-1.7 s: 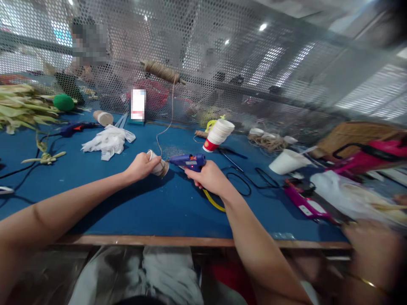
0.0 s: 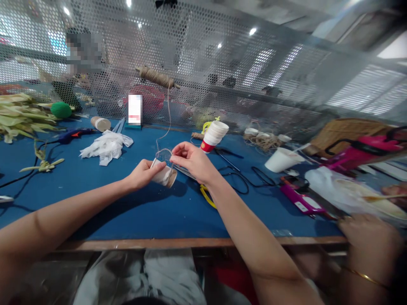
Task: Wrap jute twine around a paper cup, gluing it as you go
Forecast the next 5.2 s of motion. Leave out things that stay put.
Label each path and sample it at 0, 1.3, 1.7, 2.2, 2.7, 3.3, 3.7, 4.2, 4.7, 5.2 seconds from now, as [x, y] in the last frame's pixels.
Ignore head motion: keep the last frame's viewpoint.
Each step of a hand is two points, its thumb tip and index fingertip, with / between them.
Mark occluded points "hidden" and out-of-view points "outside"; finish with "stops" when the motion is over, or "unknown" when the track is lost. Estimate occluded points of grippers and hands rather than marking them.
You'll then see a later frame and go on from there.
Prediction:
twine-wrapped paper cup: [165, 175] [165, 173] [164, 166] [159, 166] [165, 173] [165, 177] [163, 175] [161, 172] stops
blue hot glue gun: hidden [189, 154] [189, 154] [189, 154] [189, 154] [189, 154] [191, 153] [193, 153] [197, 152] [193, 164]
jute twine strand: [159, 150] [162, 146] [161, 144] [161, 145] [159, 146] [156, 145] [150, 141] stops
left hand: [166, 163]/[162, 176] [166, 166]/[163, 179] [162, 162]/[163, 174] [164, 155]/[165, 164] [169, 165]/[168, 176] [168, 166]/[164, 179] [166, 166]/[164, 176] [162, 164]/[159, 176] stops
right hand: [171, 158]/[172, 154] [171, 163]/[170, 160] [176, 156]/[178, 167] [170, 166]/[174, 171] [175, 156]/[163, 160] [175, 157]/[163, 157] [184, 150]/[180, 150] [193, 159]/[194, 157] [190, 164]/[191, 166] [186, 172]/[193, 179]

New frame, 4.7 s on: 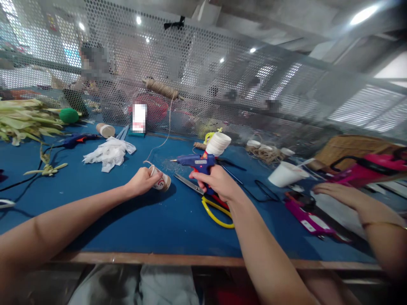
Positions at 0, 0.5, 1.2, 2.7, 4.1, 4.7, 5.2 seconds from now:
blue hot glue gun: [198, 164] [195, 175] [194, 179] [194, 177] [204, 156] [202, 164] [206, 170]
right hand: [191, 175]/[192, 177] [187, 183]/[194, 191] [187, 188]/[195, 196] [187, 185]/[193, 192] [194, 161]/[195, 162] [196, 166]/[198, 172] [171, 171]/[171, 171]

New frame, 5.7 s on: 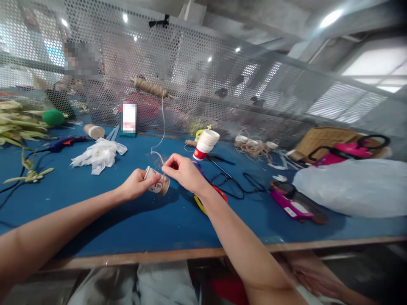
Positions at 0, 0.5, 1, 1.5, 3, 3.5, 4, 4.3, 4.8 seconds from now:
twine-wrapped paper cup: [158, 182] [159, 184] [159, 183] [158, 183] [155, 172] [152, 175] [159, 183] [158, 184] [155, 181]
left hand: [161, 177]/[153, 189] [161, 174]/[157, 186] [161, 174]/[156, 186] [160, 174]/[155, 187] [155, 165]/[158, 175] [156, 162]/[159, 170] [162, 175]/[157, 188] [160, 174]/[157, 187] [157, 175]/[153, 186]
right hand: [162, 169]/[165, 169] [168, 168]/[166, 164] [166, 170]/[166, 168] [164, 172]/[164, 170] [163, 176]/[169, 178] [163, 177]/[168, 179] [164, 168]/[155, 172] [165, 167]/[157, 170] [193, 171]/[194, 170]

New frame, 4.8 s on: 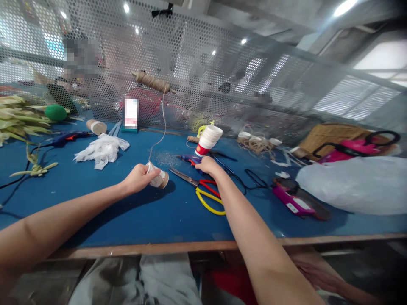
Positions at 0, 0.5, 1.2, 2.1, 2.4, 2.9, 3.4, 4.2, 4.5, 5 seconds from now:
blue hot glue gun: [193, 161] [191, 159] [188, 169] [187, 172] [186, 173] [187, 170] [189, 170] [187, 169] [188, 171] [187, 174]
right hand: [195, 167]/[197, 166] [186, 169]/[187, 169] [183, 178]/[185, 180] [183, 180]/[187, 182] [183, 181]/[186, 184] [183, 177]/[185, 180] [184, 177]/[186, 180] [182, 177]/[186, 181] [183, 179]/[191, 183] [182, 182]/[190, 186]

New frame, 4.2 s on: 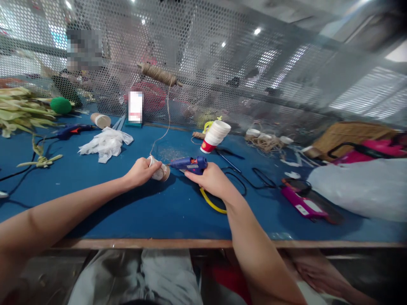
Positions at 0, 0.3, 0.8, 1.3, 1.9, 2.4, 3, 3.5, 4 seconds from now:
twine-wrapped paper cup: [160, 170] [159, 170] [158, 169] [159, 169] [163, 170] [166, 176] stops
blue hot glue gun: [191, 165] [193, 167] [191, 170] [193, 164] [203, 152] [204, 158] stops
jute twine strand: [155, 142] [155, 142] [155, 142] [155, 142] [155, 142] [162, 140] [181, 137] [178, 138] [173, 139]
left hand: [162, 163]/[158, 174] [161, 161]/[158, 172] [161, 160]/[159, 170] [161, 161]/[158, 172] [163, 164]/[161, 175] [170, 177]/[162, 187] [170, 164]/[169, 179] [168, 165]/[163, 182] [167, 165]/[164, 181]
right hand: [186, 173]/[191, 177] [187, 175]/[195, 180] [187, 178]/[194, 182] [187, 173]/[191, 176] [198, 155]/[201, 161] [158, 161]/[155, 166] [177, 150]/[173, 152] [175, 152]/[172, 154] [173, 154]/[169, 157]

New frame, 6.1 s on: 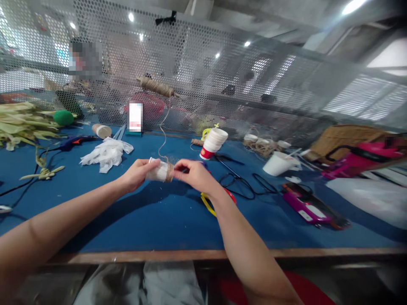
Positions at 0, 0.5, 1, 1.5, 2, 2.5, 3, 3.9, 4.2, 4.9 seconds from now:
twine-wrapped paper cup: [160, 171] [165, 184] [165, 186] [164, 185] [162, 182] [157, 175] stops
blue hot glue gun: [203, 166] [203, 166] [203, 166] [198, 165] [199, 149] [191, 168] [189, 171] stops
jute twine strand: [163, 143] [160, 151] [156, 152] [152, 149] stops
left hand: [162, 161]/[164, 169] [169, 184]/[166, 192] [169, 174]/[162, 187] [165, 177]/[164, 189] [163, 173]/[162, 185] [158, 171]/[155, 180] stops
right hand: [171, 171]/[173, 173] [169, 168]/[164, 171] [169, 164]/[156, 175] [198, 165]/[200, 166] [197, 161]/[199, 160] [184, 177]/[189, 181] stops

